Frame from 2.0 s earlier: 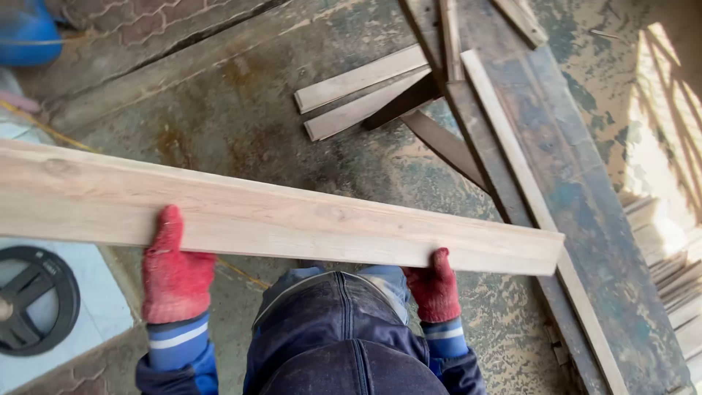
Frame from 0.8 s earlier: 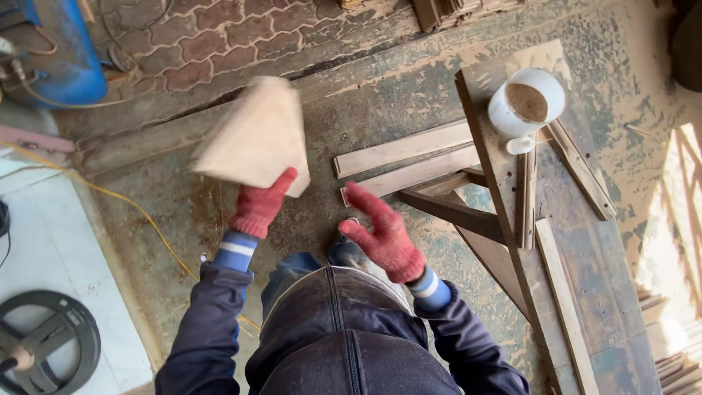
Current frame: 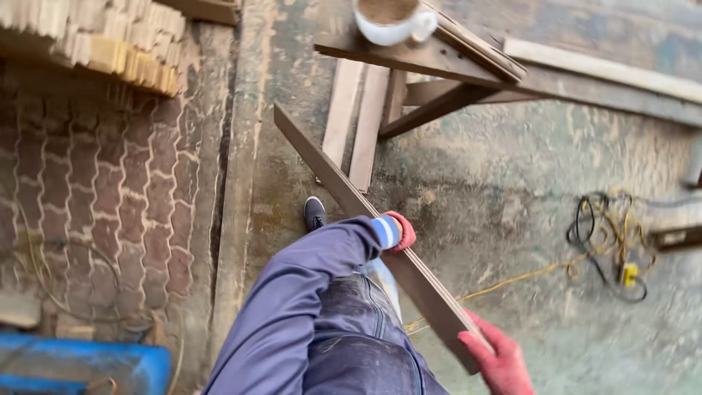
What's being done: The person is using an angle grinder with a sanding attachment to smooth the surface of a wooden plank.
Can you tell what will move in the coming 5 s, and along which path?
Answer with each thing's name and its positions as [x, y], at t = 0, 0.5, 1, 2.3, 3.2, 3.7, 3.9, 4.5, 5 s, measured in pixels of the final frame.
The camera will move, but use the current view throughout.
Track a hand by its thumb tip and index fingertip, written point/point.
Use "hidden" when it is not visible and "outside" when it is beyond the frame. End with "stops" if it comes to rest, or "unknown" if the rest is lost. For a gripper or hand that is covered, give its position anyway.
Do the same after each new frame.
long pale wooden plank: [373, 225] [405, 123] [459, 54] [572, 131] stops
left hand: [408, 234]/[411, 244] [370, 155]/[375, 158] [379, 150]/[377, 129] [355, 152]/[360, 128] [357, 147]/[348, 146] [507, 201]/[492, 193] [616, 245]/[606, 243] [465, 192]/[461, 188] [515, 168]/[506, 166]
right hand: [465, 339]/[470, 312] [385, 251]/[391, 236] [399, 173]/[402, 172] [371, 266]/[366, 267] [413, 276]/[410, 274] [470, 323]/[471, 321] [455, 356]/[459, 357] [589, 291]/[585, 289] outside

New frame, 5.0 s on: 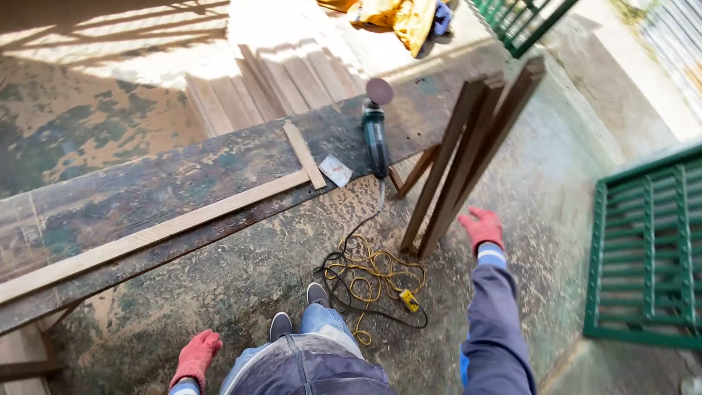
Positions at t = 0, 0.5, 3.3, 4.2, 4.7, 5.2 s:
small stack of wooden planks: [441, 159] [445, 176] [214, 227] [204, 246] [205, 228] [214, 236]
left hand: [213, 335]/[214, 333] outside [177, 245]/[183, 246] [151, 289]/[156, 290] [170, 244]/[185, 249] [179, 239]/[188, 243]
right hand: [462, 219]/[471, 210] [476, 131]/[488, 91] [376, 146]/[378, 146] [341, 166]/[352, 159] unknown

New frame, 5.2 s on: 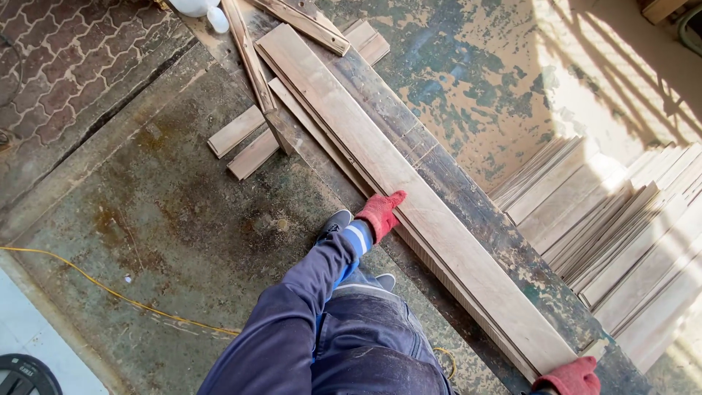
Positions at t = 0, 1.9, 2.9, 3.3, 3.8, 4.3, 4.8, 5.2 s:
small stack of wooden planks: [411, 197] [370, 171] [407, 196] [417, 148] stops
teal angle grinder with sanding disc: outside outside outside outside outside outside outside [465, 336]
left hand: [402, 193]/[399, 200] [270, 50]/[278, 45] [294, 59]/[281, 65] [448, 242]/[468, 228] outside [424, 245]/[423, 233] [395, 248]/[397, 236] [397, 337]/[430, 287]
right hand: [600, 361]/[579, 370] [450, 238]/[482, 233] [552, 324]/[548, 277] [547, 295]/[547, 256] outside [608, 393]/outside outside [477, 362]/[473, 307]

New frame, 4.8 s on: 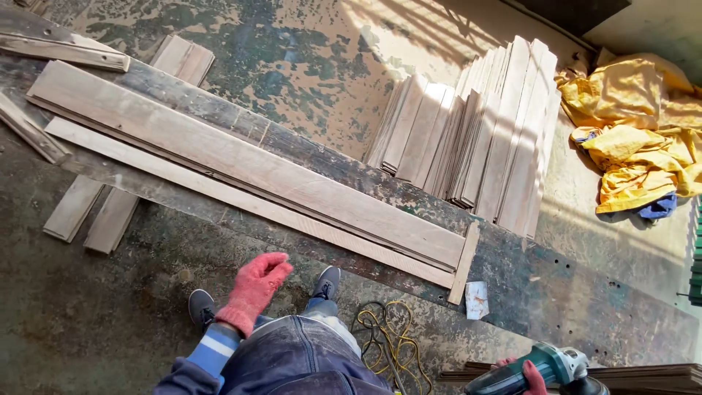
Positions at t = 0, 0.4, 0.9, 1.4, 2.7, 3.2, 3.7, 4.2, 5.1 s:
teal angle grinder with sanding disc: [532, 371] [366, 332] [264, 237] [293, 188] [220, 180] [202, 169] [225, 179] [219, 174] [159, 145]
left hand: [288, 273]/[286, 260] [310, 367]/[332, 294] [264, 307]/[268, 266] [248, 243]/[256, 228] [210, 201]/[231, 184] [203, 183]/[218, 186] [236, 194]/[250, 189] [226, 186]/[241, 181] [156, 148]/[168, 155]
right hand: [527, 362]/[509, 356] [377, 353]/[360, 302] [210, 270]/[242, 238] [273, 186]/[334, 179] [167, 236]/[200, 229] [156, 219]/[183, 215] [168, 218]/[191, 216] [166, 215]/[187, 210] [126, 197]/[147, 192]

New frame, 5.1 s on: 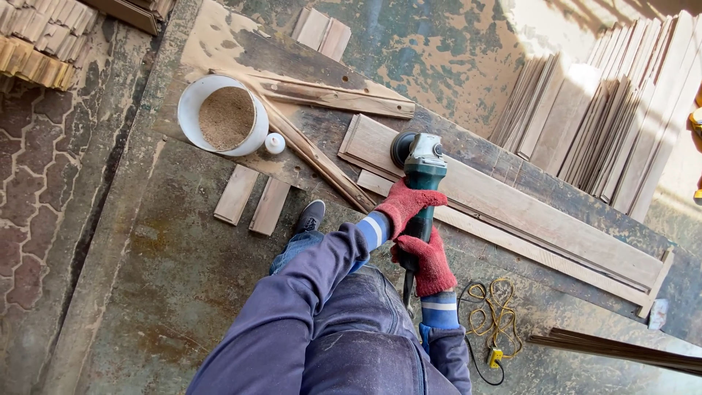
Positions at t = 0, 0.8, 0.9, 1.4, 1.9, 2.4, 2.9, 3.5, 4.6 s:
teal angle grinder with sanding disc: [421, 184] [387, 176] [390, 177] [429, 195] [492, 220] [487, 211] [451, 195] [406, 181] [394, 178]
left hand: [448, 201]/[429, 195] [408, 184]/[398, 175] [410, 187]/[401, 178] [449, 204]/[430, 193] [513, 240]/[491, 221] [509, 231]/[486, 214] [476, 211]/[456, 200] [427, 194]/[415, 186] [416, 190]/[403, 182]
right hand: [401, 241]/[409, 232] [377, 235]/[386, 221] [380, 237]/[388, 223] [413, 250]/[421, 239] [461, 264]/[469, 257] [457, 257]/[466, 249] [426, 246]/[435, 237] [389, 238]/[397, 227] [382, 237]/[392, 224]

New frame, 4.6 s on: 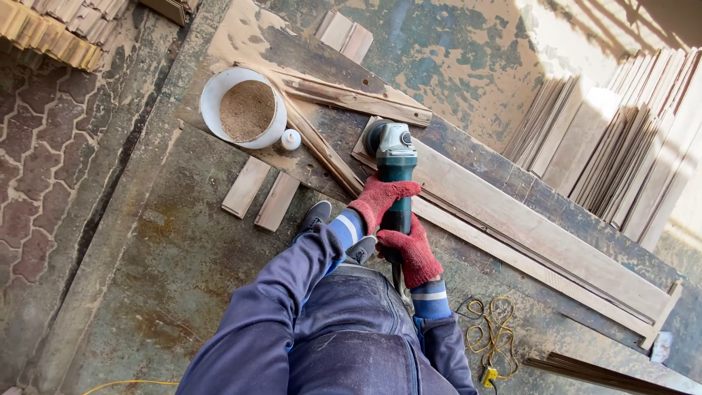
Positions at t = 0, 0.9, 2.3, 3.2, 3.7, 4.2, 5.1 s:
teal angle grinder with sanding disc: [396, 178] [407, 180] [449, 204] [400, 194] [385, 188] [451, 207] [404, 183]
left hand: [417, 192]/[405, 183] [429, 192]/[411, 184] [472, 227]/[453, 206] [417, 218]/[415, 210] [405, 203]/[395, 192] [473, 225]/[454, 207] [432, 192]/[413, 190]
right hand: [379, 236]/[390, 224] [384, 232]/[393, 224] [417, 250]/[424, 244] [379, 248]/[388, 241] [370, 244]/[381, 235] [420, 253]/[428, 248] [386, 238]/[395, 230]

